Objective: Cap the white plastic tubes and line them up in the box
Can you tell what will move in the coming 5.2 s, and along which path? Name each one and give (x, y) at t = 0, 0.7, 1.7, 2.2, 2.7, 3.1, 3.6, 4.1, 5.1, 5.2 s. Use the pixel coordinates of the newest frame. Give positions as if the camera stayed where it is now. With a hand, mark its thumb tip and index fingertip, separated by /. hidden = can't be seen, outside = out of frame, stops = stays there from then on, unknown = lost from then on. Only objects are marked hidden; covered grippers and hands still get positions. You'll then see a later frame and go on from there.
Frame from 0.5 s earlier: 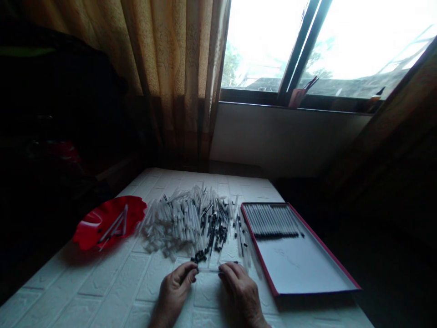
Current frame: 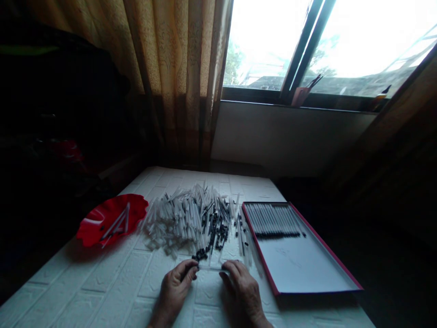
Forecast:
white plastic pen tube: (210, 269) (210, 266) (212, 263) (213, 264) (214, 265) (215, 264) (215, 264) (215, 259) (218, 272) (217, 272)
left hand: (199, 268)/(198, 266) (195, 264)/(193, 262) (191, 263)/(191, 261) (191, 264)/(192, 262) (195, 268)/(194, 262) (193, 262)/(195, 274) (197, 268)/(197, 266) (197, 270)/(199, 268) (149, 248)/(153, 243) (151, 247)/(153, 243)
right hand: (225, 273)/(222, 267) (227, 269)/(224, 270) (233, 265)/(230, 264) (232, 265)/(229, 261) (234, 262)/(235, 275) (234, 261)/(234, 272) (234, 258)/(234, 270) (232, 252)/(229, 256) (217, 275)/(210, 267) (215, 276)/(209, 268)

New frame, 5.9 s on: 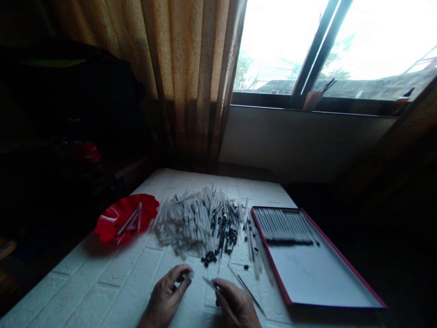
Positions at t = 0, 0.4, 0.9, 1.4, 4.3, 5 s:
white plastic pen tube: (216, 289) (217, 291) (209, 296) (212, 298) (297, 228) (306, 226)
translucent pen cap: (189, 275) (188, 274) (188, 277) (198, 291) hidden hidden
left hand: (191, 279)/(192, 271) (192, 276)/(195, 272) (187, 272)/(190, 269) (199, 291)/(200, 292) unknown
right hand: (217, 293)/(211, 284) (219, 295)/(211, 287) (212, 302)/(205, 299) (215, 305)/(210, 307) (287, 221)/(289, 218) (235, 211)/(237, 207)

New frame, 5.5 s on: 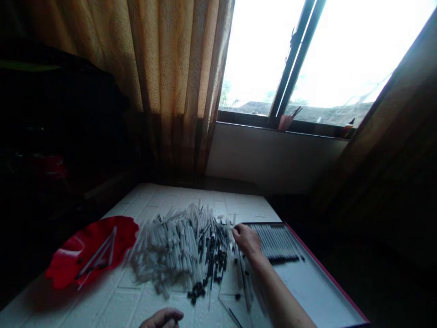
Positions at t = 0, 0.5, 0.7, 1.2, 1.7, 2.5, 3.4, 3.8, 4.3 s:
white plastic pen tube: (232, 235) (239, 273) (240, 277) (240, 293) outside (219, 312) outside outside (220, 327)
thin black ink refill: (232, 314) (232, 314) outside (205, 284) (178, 289) (195, 319) outside outside (220, 327)
right hand: (234, 229)/(234, 231) (243, 269)/(240, 266) (243, 269)/(240, 262) (241, 295)/(233, 285) outside (218, 322)/(209, 313) outside outside/(202, 327) outside/(217, 324)

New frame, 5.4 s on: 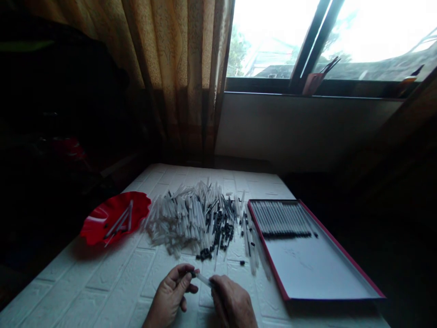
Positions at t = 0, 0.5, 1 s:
left hand: (194, 273)/(193, 270) (194, 277)/(193, 275) (195, 281)/(193, 279)

